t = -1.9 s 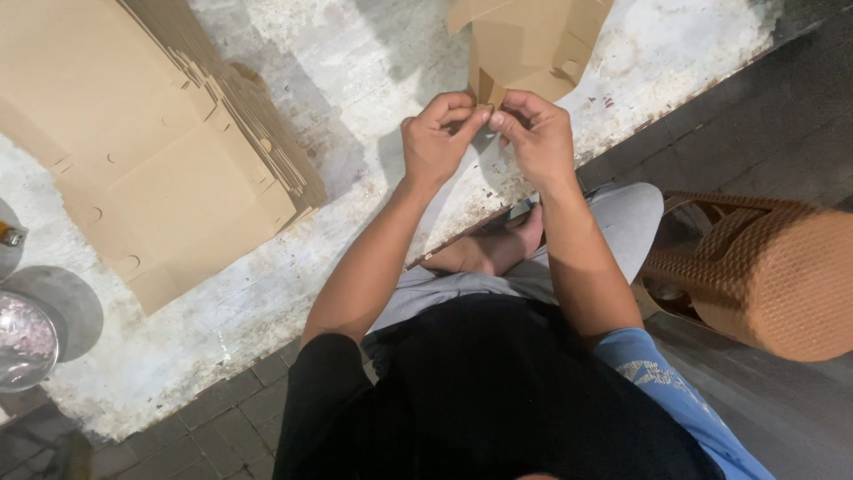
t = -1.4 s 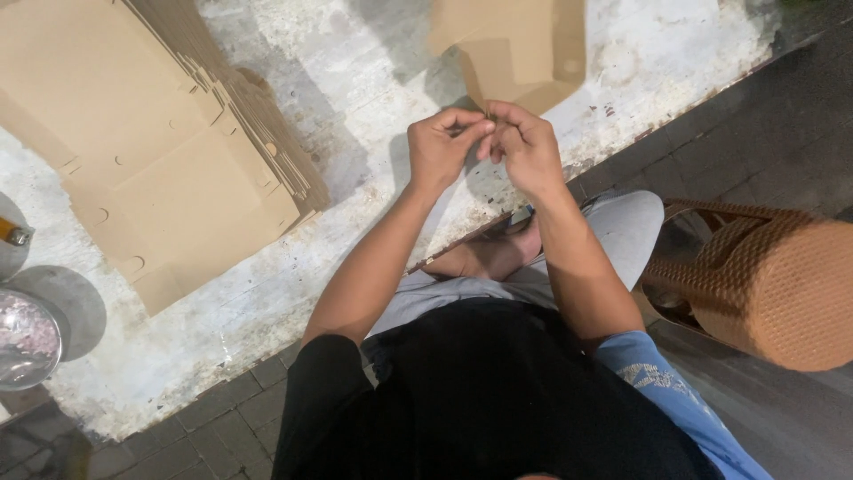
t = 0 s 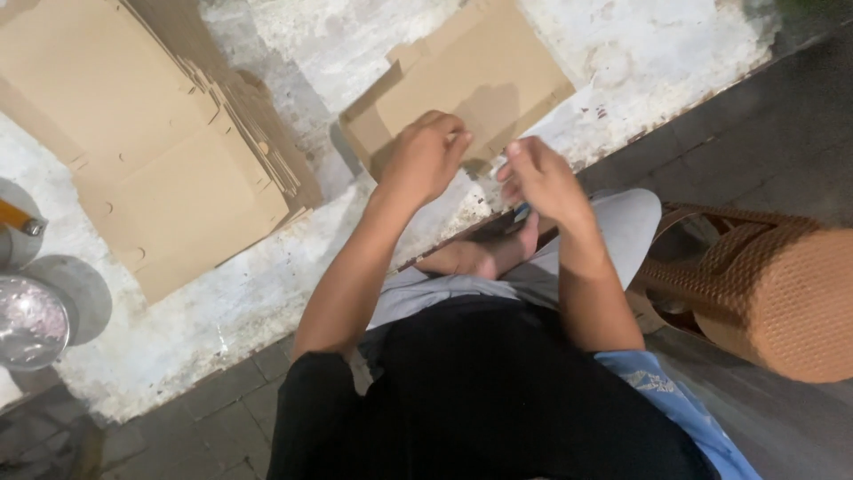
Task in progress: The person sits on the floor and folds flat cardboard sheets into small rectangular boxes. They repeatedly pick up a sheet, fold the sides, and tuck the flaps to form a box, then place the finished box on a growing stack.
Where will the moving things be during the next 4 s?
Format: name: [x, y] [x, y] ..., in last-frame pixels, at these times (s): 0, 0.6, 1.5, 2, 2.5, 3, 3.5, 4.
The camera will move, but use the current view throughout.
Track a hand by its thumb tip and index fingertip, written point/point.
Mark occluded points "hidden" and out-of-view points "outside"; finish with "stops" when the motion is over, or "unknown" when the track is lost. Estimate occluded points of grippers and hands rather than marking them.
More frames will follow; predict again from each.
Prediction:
brown cardboard box blank: [460, 88] [410, 130] [429, 163] [432, 186] [423, 189] [418, 167] [433, 148] [493, 127]
left hand: [465, 136]/[462, 132] [477, 130]/[464, 128] [500, 159]/[478, 153] [502, 149]/[481, 137] [430, 194]/[417, 178] [488, 160]/[473, 133] [490, 156]/[478, 121] [459, 122]/[476, 117]
right hand: [513, 138]/[503, 157] [464, 181]/[474, 144] [500, 136]/[500, 144] [507, 147]/[508, 156] [508, 150]/[497, 157] [486, 159]/[494, 125] [503, 141]/[500, 123] [518, 166]/[538, 117]

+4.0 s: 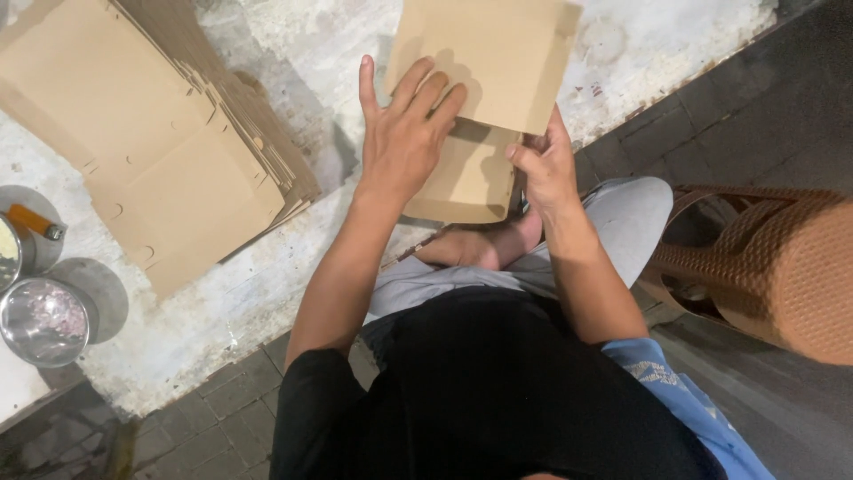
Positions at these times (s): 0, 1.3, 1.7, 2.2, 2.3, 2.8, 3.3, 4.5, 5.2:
brown cardboard box blank: [477, 107] [547, 104] [559, 141] [547, 166] [549, 166] [545, 184] [499, 144] [439, 104] [423, 100]
left hand: [442, 103]/[458, 96] [472, 170]/[481, 156] [481, 146]/[472, 138] [489, 144]/[490, 134] [493, 146]/[492, 137] [490, 176]/[489, 163] [428, 134]/[421, 110] [500, 139]/[472, 107] [477, 138]/[478, 137]
right hand: [506, 146]/[525, 95] [514, 115]/[526, 86] [508, 118]/[521, 123] [503, 120]/[518, 121] [507, 121]/[523, 121] [527, 120]/[546, 115] [551, 112]/[571, 101] [494, 139]/[533, 103] [495, 139]/[499, 136]

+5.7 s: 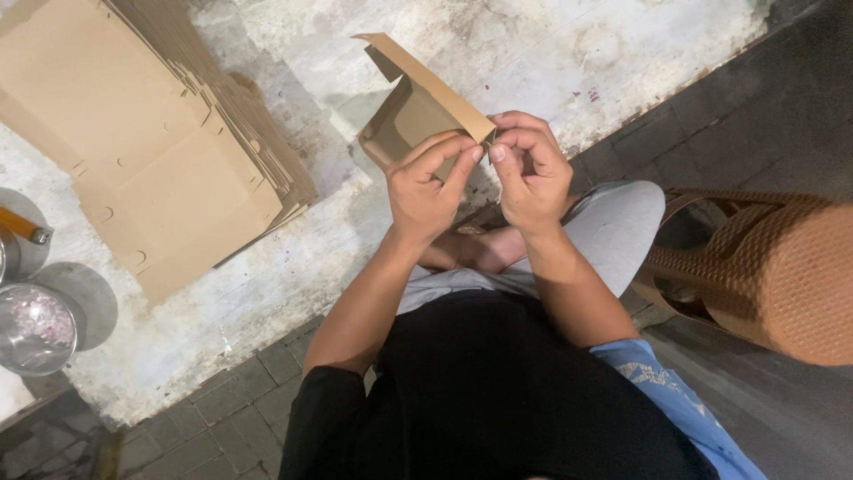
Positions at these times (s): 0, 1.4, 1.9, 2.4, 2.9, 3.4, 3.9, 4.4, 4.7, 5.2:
brown cardboard box blank: [424, 107] [416, 128] [479, 122] [487, 78] [512, 81] [494, 80] [499, 94] [511, 96] [493, 108] [477, 91]
left hand: [476, 148]/[476, 146] [476, 153]/[483, 129] [412, 101]/[400, 85] [469, 147]/[470, 139] [489, 156]/[489, 150] [489, 156]/[485, 149] [463, 148]/[466, 137] [470, 160]/[476, 131] [434, 139]/[424, 112] [419, 136]/[412, 109]
right hand: [493, 143]/[495, 145] [496, 139]/[499, 118] [572, 105]/[601, 80] [497, 141]/[503, 137] [502, 155]/[505, 139] [501, 158]/[501, 137] [455, 170]/[462, 136] [474, 143]/[464, 151] [543, 137]/[547, 112] [506, 157]/[544, 106]

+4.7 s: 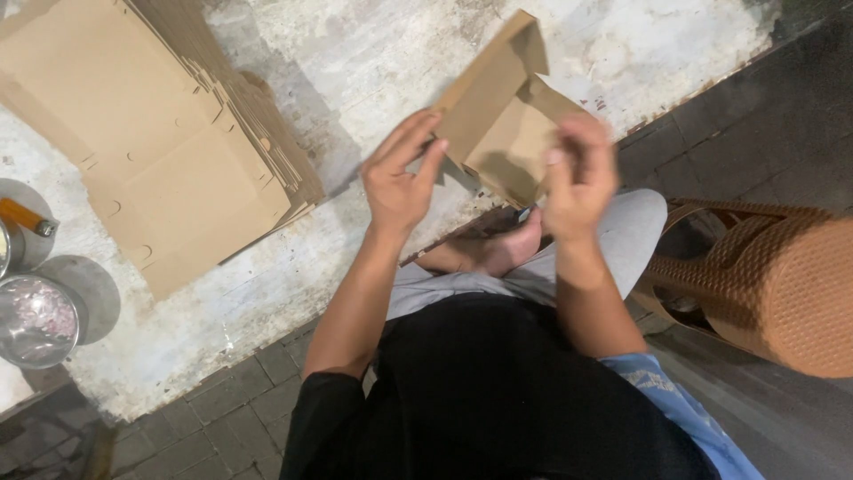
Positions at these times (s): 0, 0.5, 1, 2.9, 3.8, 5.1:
brown cardboard box blank: [507, 113] [491, 97] [488, 101] hidden hidden hidden
brown cardboard box blank: [141, 139] [141, 139] [141, 139] [74, 139] [236, 90] [417, 76]
left hand: [446, 142]/[438, 115] [432, 138]/[426, 112] [471, 168]/[473, 148] [257, 222]/[251, 205] [404, 142]/[405, 140] [459, 155]/[462, 163]
right hand: [555, 144]/[560, 119] [515, 163]/[555, 114] [483, 165]/[486, 133] unknown

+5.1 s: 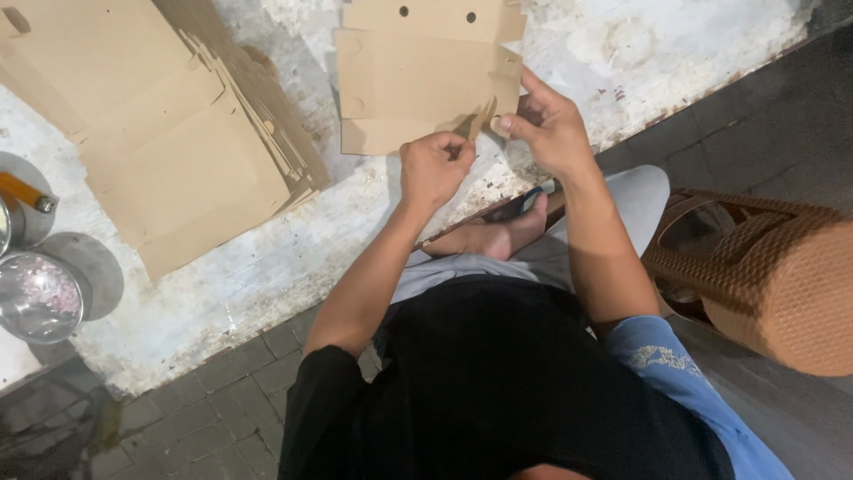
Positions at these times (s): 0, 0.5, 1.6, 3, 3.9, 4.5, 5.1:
brown cardboard box blank: [429, 64] [423, 70] [413, 70] [469, 61] [492, 59] [495, 59] [457, 57]
left hand: [470, 145]/[473, 153] [475, 141]/[474, 144] [478, 130]/[475, 109] [444, 153]/[445, 155] [454, 147]/[457, 151] [467, 158]/[457, 158] [450, 161]/[435, 158]
right hand: [499, 121]/[515, 62] [485, 132]/[501, 86] [482, 130]/[489, 125] [473, 149]/[490, 145] [469, 147]/[467, 145] stops

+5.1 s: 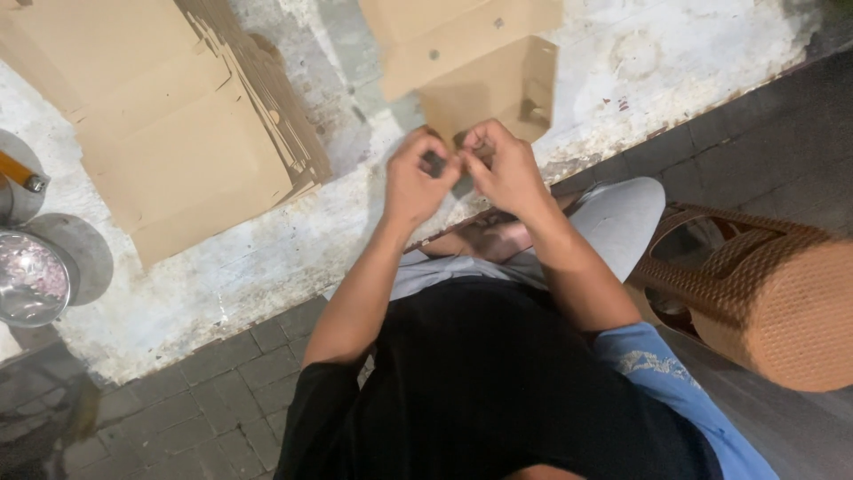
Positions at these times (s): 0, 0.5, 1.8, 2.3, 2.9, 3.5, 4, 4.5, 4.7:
brown cardboard box blank: [469, 60] [447, 95] [418, 140] [406, 145] [427, 119] [484, 113] [543, 109] [582, 128] [589, 147]
left hand: [456, 163]/[442, 159] [387, 172]/[382, 176] [484, 139]/[475, 139] [486, 149]/[468, 160] [484, 154]/[504, 136] [432, 121]/[407, 78] [484, 163]/[515, 136] [494, 156]/[488, 152] [502, 155]/[500, 153]
right hand: [474, 156]/[474, 144] [495, 131]/[509, 94] [495, 125]/[496, 128] [506, 128]/[497, 142] [499, 130]/[497, 122] [556, 120]/[559, 129] [541, 143]/[543, 121] [521, 136]/[533, 145] [511, 150]/[524, 143]

